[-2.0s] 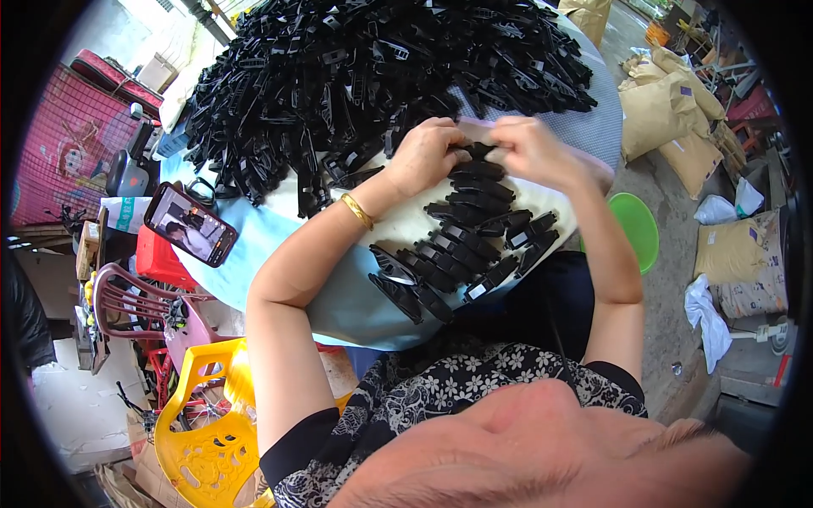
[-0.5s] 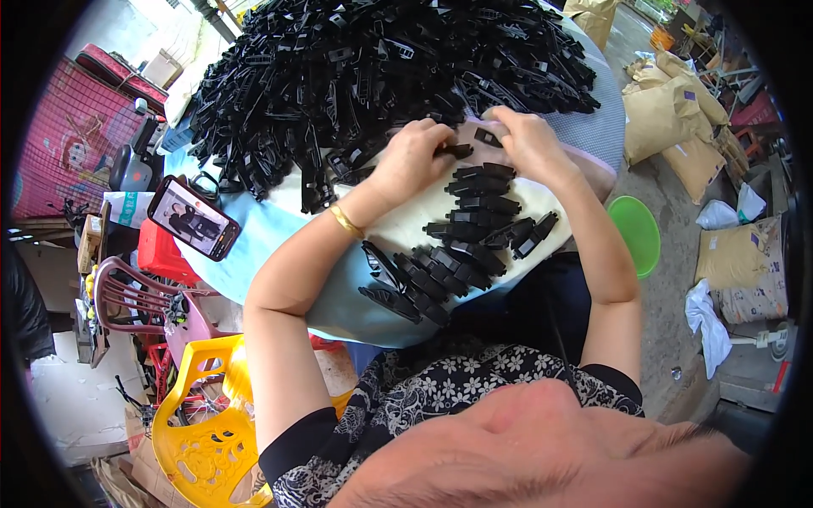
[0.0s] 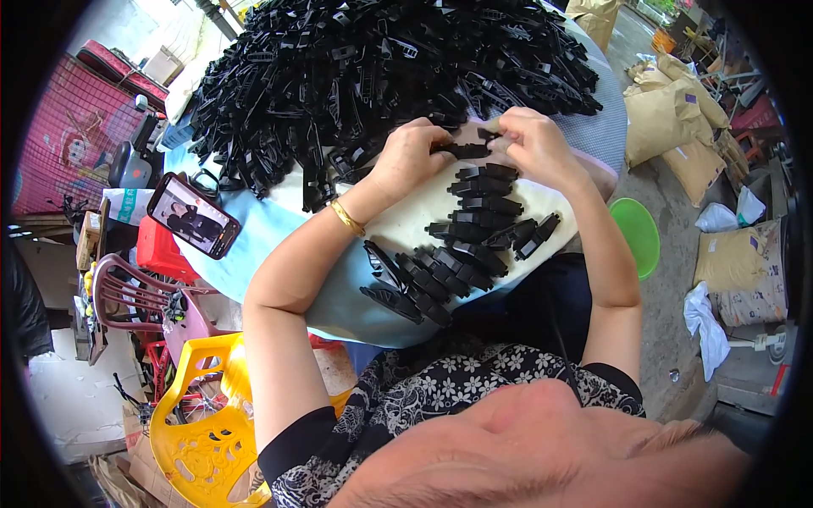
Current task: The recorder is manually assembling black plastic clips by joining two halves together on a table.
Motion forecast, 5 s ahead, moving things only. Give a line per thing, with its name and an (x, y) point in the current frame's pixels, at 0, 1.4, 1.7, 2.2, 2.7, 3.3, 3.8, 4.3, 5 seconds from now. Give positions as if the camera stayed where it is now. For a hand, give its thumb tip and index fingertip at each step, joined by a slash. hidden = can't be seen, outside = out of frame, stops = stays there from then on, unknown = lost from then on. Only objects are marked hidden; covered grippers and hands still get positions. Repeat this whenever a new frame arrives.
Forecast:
black plastic clip: hidden hidden (438, 135) (461, 150) (470, 144) stops
small black clip half: hidden hidden hidden (508, 149) (491, 174) (486, 157) (508, 167) (496, 172) hidden
black plastic clip: hidden hidden hidden hidden (461, 123) (466, 172) (483, 177) (483, 174) (484, 184)
left hand: (446, 158)/(445, 143) (455, 144)/(439, 111) (441, 148)/(442, 119) (467, 144)/(455, 142) (457, 155)/(457, 121) (444, 176)/(439, 164) (465, 178)/(464, 163) (466, 180)/(467, 169) (448, 156)/(457, 140)
right hand: (498, 146)/(498, 133) (498, 158)/(498, 145) (495, 135)/(494, 124) (512, 159)/(514, 144) (506, 181)/(503, 168) (491, 171)/(489, 153) (528, 174)/(524, 166) (516, 176)/(509, 168) (504, 120)/(485, 104)

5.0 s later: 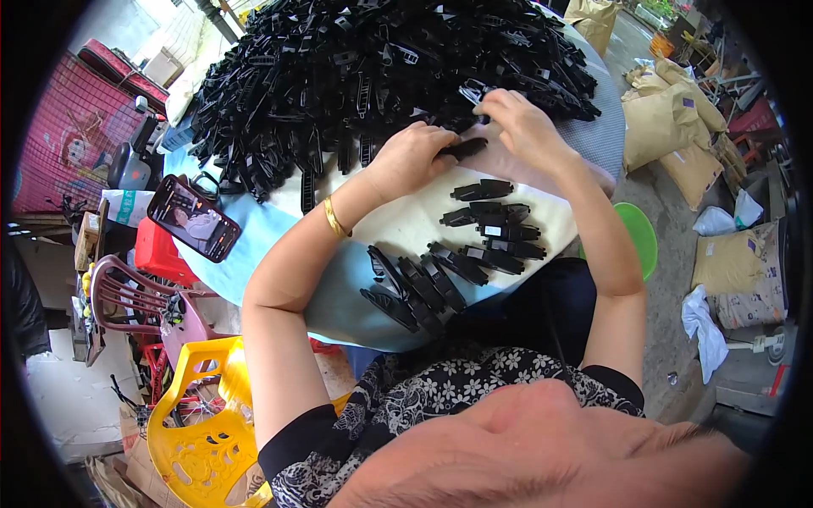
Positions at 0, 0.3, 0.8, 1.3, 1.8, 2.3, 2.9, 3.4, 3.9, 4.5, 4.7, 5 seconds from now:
black plastic clip: (464, 149) (479, 158) (478, 159) (481, 170) (481, 170) (481, 170) hidden hidden hidden hidden hidden hidden
small black clip half: (484, 117) (508, 151) (502, 154) hidden hidden hidden hidden hidden hidden hidden hidden hidden
long black clip half: hidden hidden hidden hidden (450, 111) (408, 115) hidden hidden hidden hidden hidden hidden
black plastic clip: hidden hidden hidden hidden hidden hidden (488, 196) (477, 175) (482, 172) (486, 190) stops
black plastic clip: hidden hidden hidden hidden hidden hidden hidden hidden hidden hidden (445, 119) (477, 147)
left hand: (446, 162)/(455, 146) (457, 163)/(460, 149) (455, 167)/(455, 156) (455, 153)/(451, 133) (430, 112)/(426, 104) (412, 89)/(413, 71) (467, 198)/(478, 187) (462, 182)/(462, 165) (462, 180)/(458, 167) (461, 158)/(455, 138) (435, 133)/(434, 111) (458, 159)/(463, 144)
right hand: (502, 126)/(483, 111) (515, 158)/(507, 140) (518, 156)/(512, 148) (504, 167)/(502, 155) (467, 119)/(462, 104) (437, 152)/(426, 148) (509, 132)/(499, 114) (502, 174)/(504, 159) (506, 180)/(517, 168) (515, 162)/(511, 144) (535, 155)/(527, 139) (544, 152)/(536, 132)

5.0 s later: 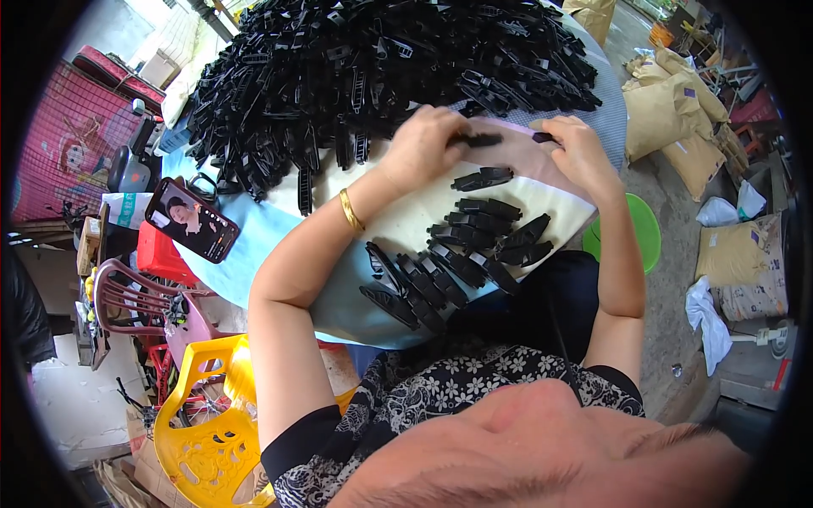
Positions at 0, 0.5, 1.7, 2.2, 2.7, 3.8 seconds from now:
black plastic clip: (476, 140) (481, 163) (497, 179) hidden hidden hidden
small black clip half: (544, 137) (499, 144) hidden hidden hidden hidden
black plastic clip: hidden hidden hidden hidden (471, 157) (494, 191)
left hand: (457, 152)/(463, 137) (470, 175)/(470, 158) (476, 188)/(476, 176) (476, 160)/(462, 116) (459, 166)/(461, 146) (461, 167)/(454, 157)
right hand: (546, 144)/(536, 123) (496, 153)/(489, 128) (495, 149)/(498, 140) (473, 129)/(479, 123) (479, 113)/(467, 97) (484, 168)/(489, 154)

